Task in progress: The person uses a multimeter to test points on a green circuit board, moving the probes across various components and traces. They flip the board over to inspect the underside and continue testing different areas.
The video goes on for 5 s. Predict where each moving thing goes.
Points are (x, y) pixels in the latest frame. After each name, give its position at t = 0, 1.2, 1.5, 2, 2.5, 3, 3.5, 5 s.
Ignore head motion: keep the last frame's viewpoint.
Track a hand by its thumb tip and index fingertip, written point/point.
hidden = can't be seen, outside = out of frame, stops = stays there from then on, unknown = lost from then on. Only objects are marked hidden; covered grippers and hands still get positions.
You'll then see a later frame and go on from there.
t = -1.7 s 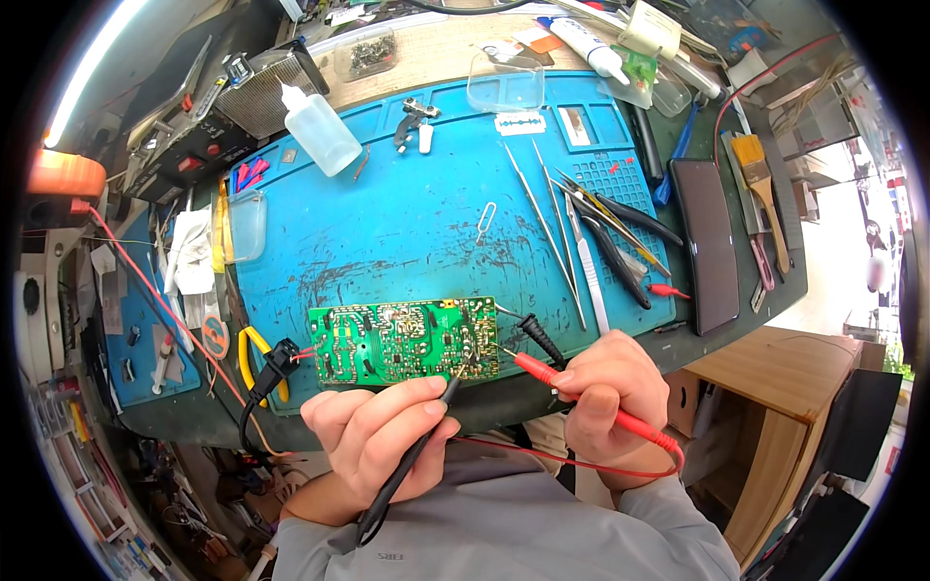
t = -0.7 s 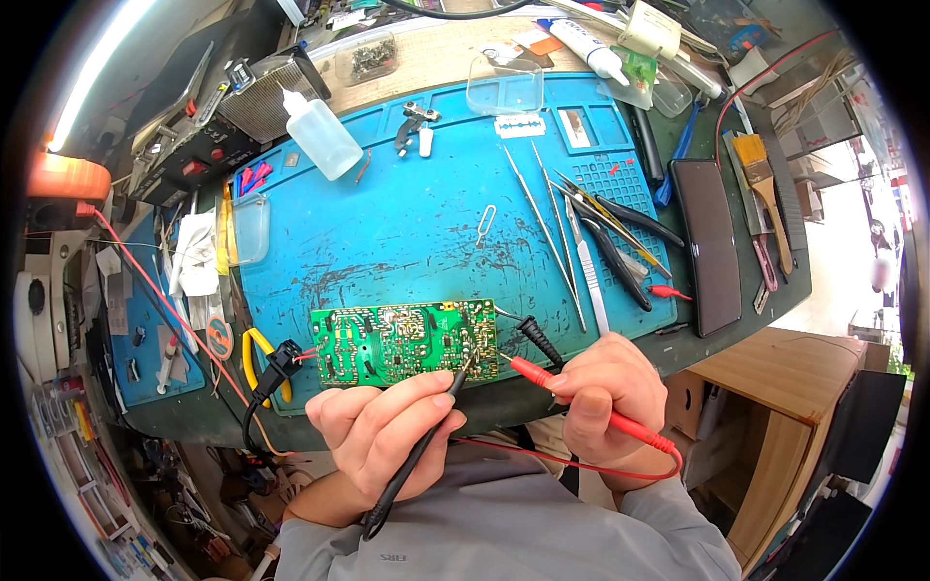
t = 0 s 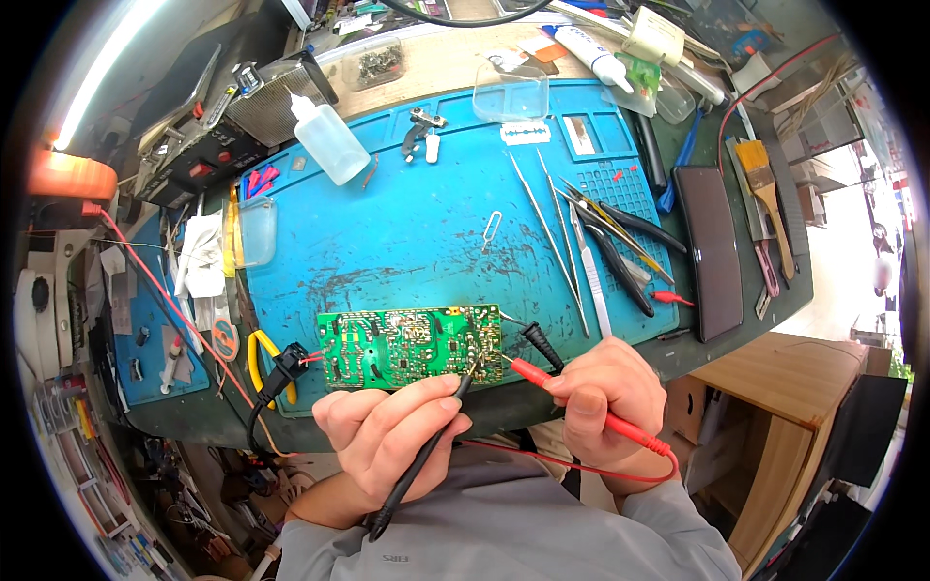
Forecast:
black multimeter probe: (427, 446) (443, 441) (445, 439) (438, 443) (430, 441) hidden hidden hidden
red multimeter probe: (589, 408) (591, 388) (594, 387) (589, 391) (586, 404) stops
right hand: (557, 384)/(560, 385) (596, 354)/(575, 374) (596, 354)/(575, 374) (592, 359)/(571, 377) (567, 369)/(564, 384) stops

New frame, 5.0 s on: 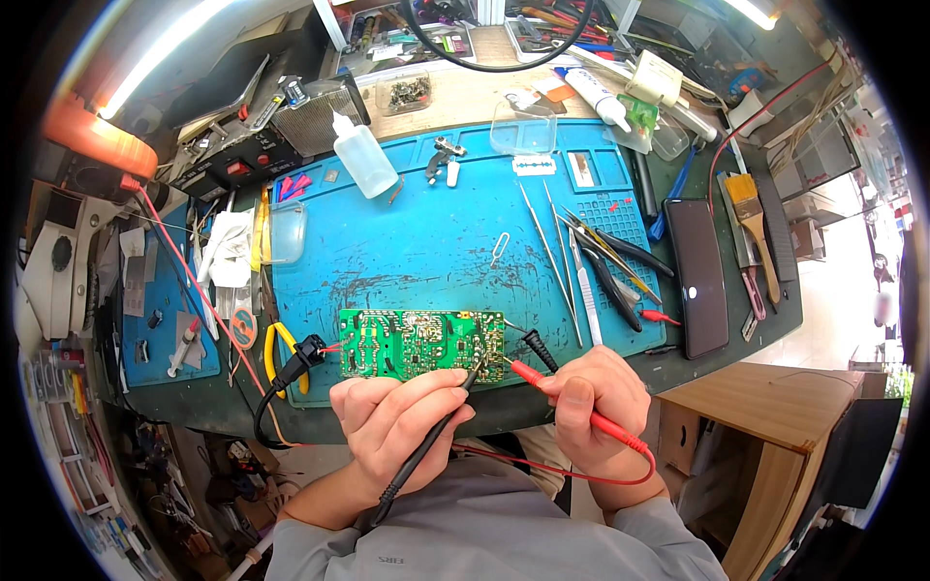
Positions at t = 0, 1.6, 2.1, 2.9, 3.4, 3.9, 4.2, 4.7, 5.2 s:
green circuit board with attached cables: (423, 346) (423, 346) (423, 346) (423, 346) (423, 346) (425, 341) (422, 341) (409, 324) (408, 377)
black multimeter probe: hidden (430, 437) (430, 438) (374, 471) (273, 411) (269, 396) (267, 393) (242, 384) (257, 427)
red multimeter probe: (577, 405) (576, 405) (577, 405) (607, 384) (581, 368) (579, 357) (577, 354) (602, 338) (585, 417)
right hand: (557, 373)/(556, 386) (554, 374)/(554, 388) (554, 375)/(557, 387) (566, 384)/(574, 342) (546, 354)/(556, 332) (549, 340)/(556, 325) (548, 339)/(554, 325) (560, 326)/(565, 305) (541, 422)/(551, 412)

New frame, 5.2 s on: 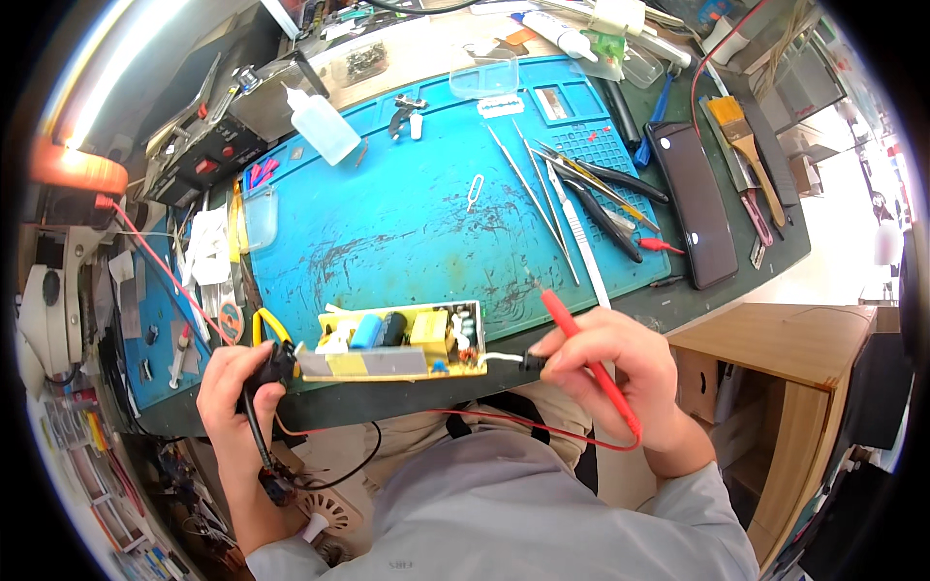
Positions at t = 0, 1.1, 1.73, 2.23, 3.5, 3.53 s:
green circuit board with attached cables: (395, 343) (400, 362) (395, 348) (403, 363) (385, 299) (385, 296)
black multimeter probe: (253, 421) (261, 434) (257, 434) (266, 437) (239, 395) (239, 395)
red multimeter probe: (593, 363) (588, 378) (593, 362) (589, 381) (595, 288) (595, 285)
left hand: (291, 386)/(263, 348) (301, 405)/(263, 362) (292, 399)/(256, 358) (304, 410)/(265, 365) (270, 353)/(236, 314) (269, 352)/(236, 313)
right hand: (546, 375)/(553, 361) (551, 401)/(554, 383) (546, 381)/(557, 369) (549, 399)/(554, 384) (543, 286)/(555, 272) (542, 284)/(555, 268)

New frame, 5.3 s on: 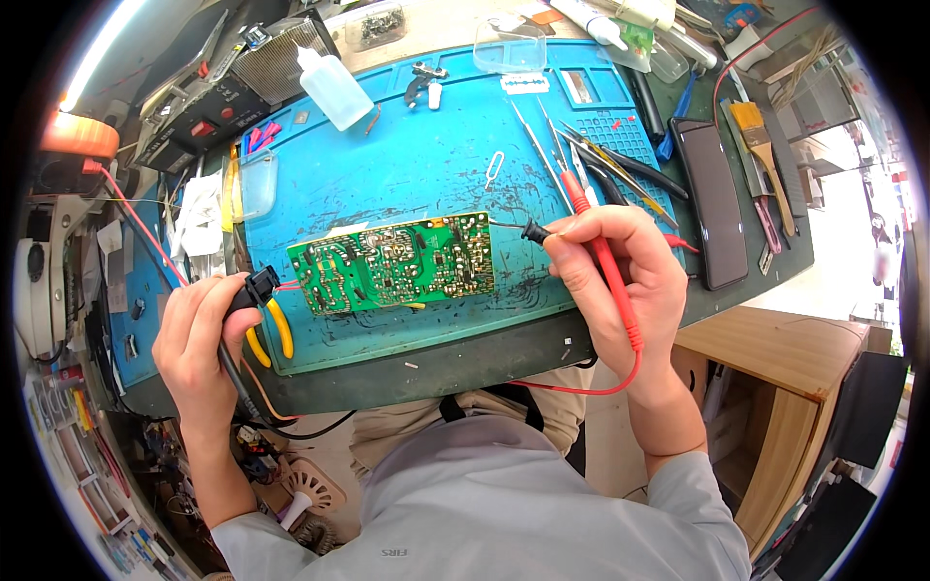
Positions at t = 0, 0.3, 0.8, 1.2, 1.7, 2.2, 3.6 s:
black multimeter probe: (232, 372) (234, 368) (236, 373) (238, 369) (230, 436) (295, 431) (288, 440)
red multimeter probe: (604, 257) (596, 253) (591, 253) (590, 252) (632, 310) (572, 367) (572, 363)
left hand: (263, 311)/(233, 277) (262, 305)/(234, 272) (257, 303)/(234, 279) (268, 311)/(240, 275) (242, 421)/(221, 342) (339, 468)/(329, 401) (324, 473)/(319, 414)
right hand: (553, 247)/(566, 234) (543, 243)/(559, 232) (543, 243)/(558, 229) (545, 242)/(559, 225) (597, 332)/(594, 254) (526, 346)/(526, 320) (524, 339)/(521, 314)

